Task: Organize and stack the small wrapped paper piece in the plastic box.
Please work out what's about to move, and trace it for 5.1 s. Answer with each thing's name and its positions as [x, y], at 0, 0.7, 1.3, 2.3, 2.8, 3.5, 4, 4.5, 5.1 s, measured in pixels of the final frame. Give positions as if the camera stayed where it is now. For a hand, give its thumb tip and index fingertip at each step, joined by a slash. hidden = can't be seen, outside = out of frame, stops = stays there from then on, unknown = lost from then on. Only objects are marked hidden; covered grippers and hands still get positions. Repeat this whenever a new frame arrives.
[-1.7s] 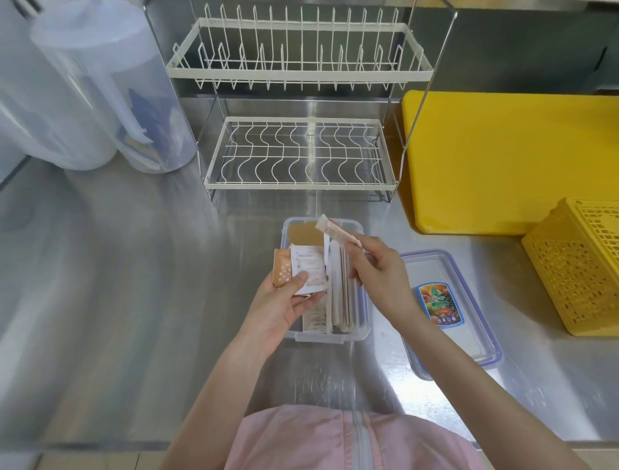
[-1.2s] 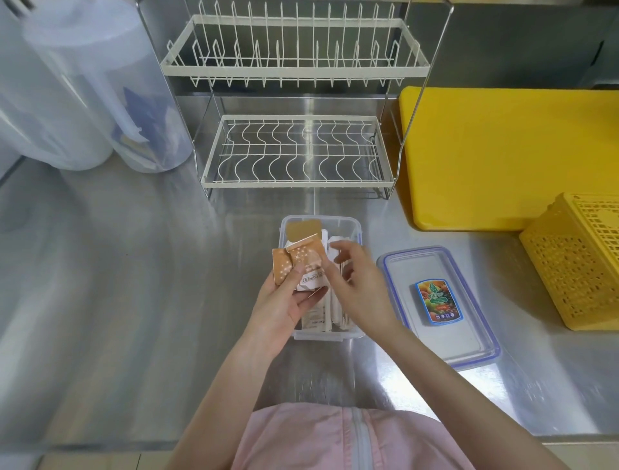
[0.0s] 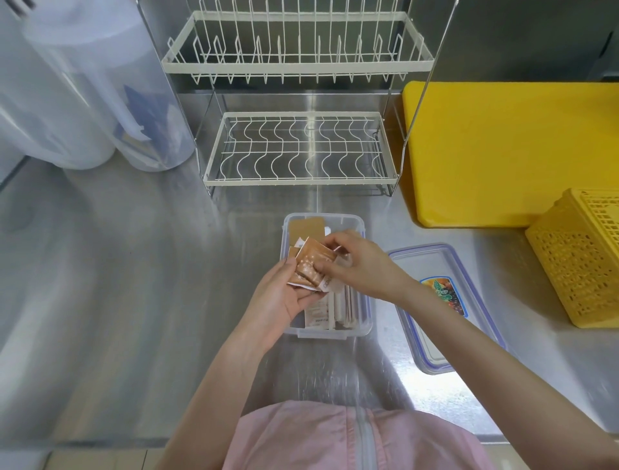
stack of orange and white paper sachets: [310, 266] [315, 254] [270, 268] [263, 271] [305, 276] [300, 280] [276, 272] [286, 279] [295, 278]
small white paper sachet: [318, 312] [318, 312] [318, 312] [307, 292] [316, 270] [299, 278] [277, 272] [288, 278] [332, 283]
left hand: [297, 257]/[319, 253] [302, 249]/[314, 244] [264, 258]/[273, 255] [262, 262]/[270, 253] [302, 261]/[315, 250] [304, 279]/[306, 260] [280, 276]/[279, 261] [294, 283]/[292, 266] [303, 268]/[304, 257]
right hand: [315, 259]/[313, 245] [321, 244]/[321, 250] [317, 270]/[316, 278] [318, 281]/[318, 278] [323, 253]/[333, 259] [321, 255]/[323, 262] [305, 306]/[326, 323] [319, 271]/[324, 290] [327, 264]/[339, 266]

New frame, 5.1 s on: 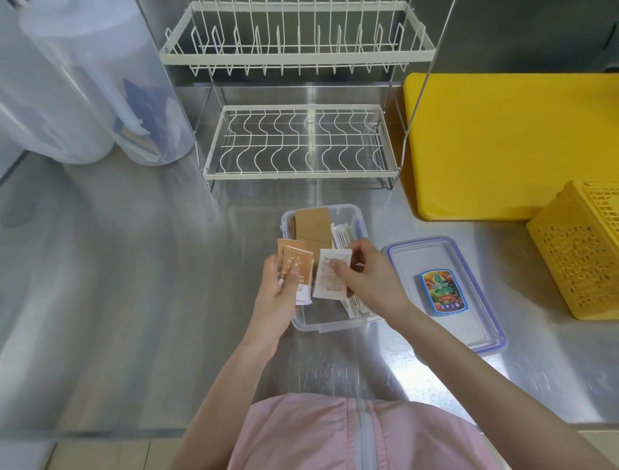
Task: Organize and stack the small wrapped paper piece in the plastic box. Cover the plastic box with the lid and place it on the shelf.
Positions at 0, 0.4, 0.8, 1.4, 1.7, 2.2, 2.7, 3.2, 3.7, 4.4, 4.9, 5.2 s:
stack of orange and white paper sachets: [295, 270] [311, 283] [320, 293] [332, 296] [329, 306] [327, 306] [322, 308] [317, 306] stops
left hand: [303, 260]/[304, 249] [319, 274]/[326, 260] [325, 290]/[319, 276] [327, 296]/[332, 272] [318, 298]/[323, 292] [308, 298]/[311, 299] [297, 281]/[297, 257] [294, 283]/[300, 264] [300, 264]/[290, 237] [430, 287]/[415, 250] [430, 324]/[401, 283] [434, 315]/[402, 275]
right hand: [327, 256]/[339, 259] [324, 250]/[318, 249] [323, 285]/[323, 265] [334, 299]/[336, 290] [331, 310]/[344, 313] [345, 302]/[338, 308] [341, 296]/[329, 286] [330, 302]/[320, 298] [365, 270]/[348, 260] [459, 297]/[458, 268] [473, 314]/[483, 306] [477, 305]/[478, 306]

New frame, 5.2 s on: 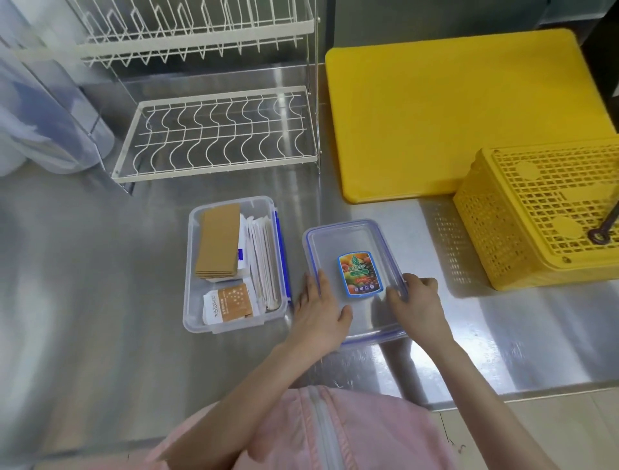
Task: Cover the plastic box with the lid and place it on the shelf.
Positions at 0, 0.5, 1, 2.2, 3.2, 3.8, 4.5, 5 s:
clear lid with blue rim and sticker: [359, 278] [290, 246] [228, 258] [235, 259] [231, 265] [241, 266] [236, 265] [230, 253]
left hand: [346, 302]/[318, 264] [253, 263]/[241, 225] [181, 279]/[188, 249] [193, 271]/[187, 244] [183, 260]/[150, 234] [188, 246]/[190, 263] [177, 263]/[180, 265] [172, 260]/[178, 264]
right hand: [392, 287]/[397, 287] [335, 253]/[341, 236] [270, 262]/[273, 243] [269, 268]/[285, 263] [270, 242]/[267, 226] [260, 222]/[251, 205] [289, 257]/[302, 244] [289, 240]/[287, 240]

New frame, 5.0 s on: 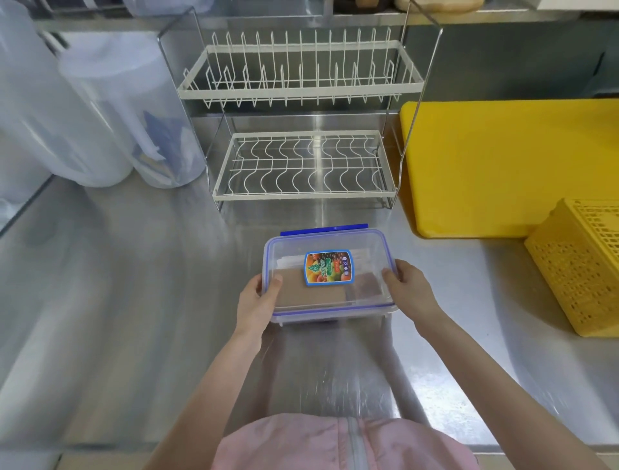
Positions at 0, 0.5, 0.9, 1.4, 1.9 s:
clear plastic box: [329, 279] [321, 205] [313, 159] stops
clear lid with blue rim and sticker: [329, 270] [321, 196] [313, 150] stops
left hand: [277, 271]/[280, 276] [271, 194]/[274, 202] [268, 148]/[273, 156] stops
right hand: [385, 264]/[378, 264] [371, 196]/[369, 196] [354, 151]/[355, 154] [350, 143]/[348, 147] [351, 146]/[351, 150]

